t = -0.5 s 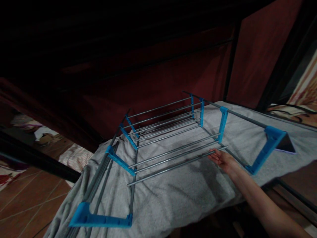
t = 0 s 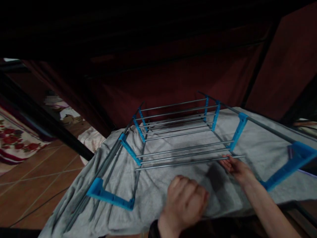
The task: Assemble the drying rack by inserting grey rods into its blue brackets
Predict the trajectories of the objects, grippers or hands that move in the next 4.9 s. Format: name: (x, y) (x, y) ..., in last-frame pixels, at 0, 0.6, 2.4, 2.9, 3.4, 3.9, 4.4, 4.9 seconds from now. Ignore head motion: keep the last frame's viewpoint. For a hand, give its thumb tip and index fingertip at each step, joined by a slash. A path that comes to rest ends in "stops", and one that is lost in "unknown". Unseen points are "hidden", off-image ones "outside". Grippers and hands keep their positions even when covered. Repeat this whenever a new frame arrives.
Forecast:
grey metal rod: (191, 163) (195, 161) (201, 168) (201, 166) (202, 167) (202, 167) (201, 165) (189, 162)
left hand: (203, 193)/(201, 191) (154, 165)/(153, 162) (147, 176)/(152, 171) (151, 178)/(154, 173) (152, 178)/(155, 173) (153, 178)/(155, 174) (152, 176)/(156, 172) (145, 171)/(142, 168)

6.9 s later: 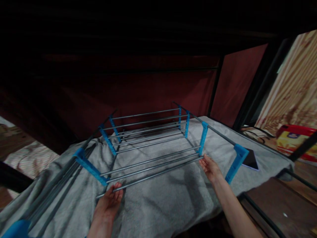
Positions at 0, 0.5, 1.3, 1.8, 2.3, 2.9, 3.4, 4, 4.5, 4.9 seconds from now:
grey metal rod: (158, 175) (158, 172) (159, 171) (159, 170) (160, 170) (161, 169) (159, 170) (161, 171) stops
left hand: (116, 188)/(113, 182) (114, 187)/(112, 184) (103, 189)/(105, 185) (105, 187)/(103, 189) (104, 186)/(101, 188) (101, 187)/(98, 185) (102, 187)/(99, 185) (104, 187)/(101, 189) (107, 189)/(104, 186) (106, 190)/(102, 188)

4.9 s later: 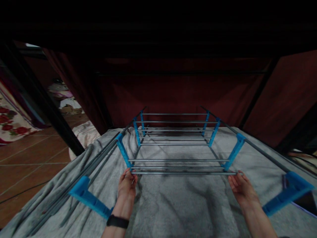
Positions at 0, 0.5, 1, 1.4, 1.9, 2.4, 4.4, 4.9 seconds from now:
grey metal rod: (183, 173) (183, 174) (180, 177) (179, 176) (177, 174) (180, 174) (189, 182) (190, 180)
right hand: (234, 174)/(239, 174) (234, 174)/(241, 171) (233, 175)/(231, 172) (233, 172)/(230, 172) (229, 171)/(227, 171) (231, 171)/(230, 166) unknown

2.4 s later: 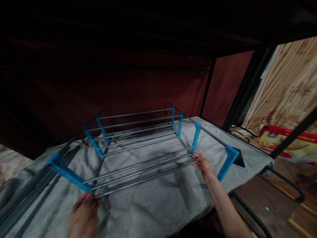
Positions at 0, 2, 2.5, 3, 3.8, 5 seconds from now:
grey metal rod: (153, 177) (163, 180) (163, 178) (162, 177) (152, 174) (150, 174)
left hand: (96, 196)/(90, 194) (100, 204)/(106, 199) (102, 205)/(107, 200) (100, 206)/(110, 196) (94, 198)/(87, 194) (97, 199)/(94, 196)

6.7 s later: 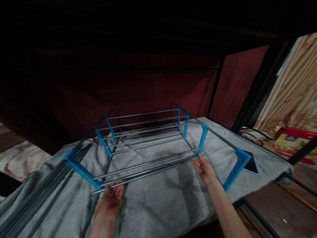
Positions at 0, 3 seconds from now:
grey metal rod: (155, 172) (165, 171)

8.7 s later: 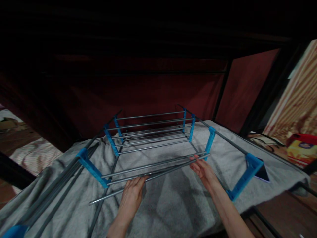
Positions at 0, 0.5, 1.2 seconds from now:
grey metal rod: (154, 177) (158, 176) (173, 174)
left hand: (137, 186)/(149, 178) (133, 186)/(142, 181) (136, 189)/(144, 187)
right hand: (196, 159)/(196, 157) (199, 158)/(203, 161) (207, 163)/(208, 163)

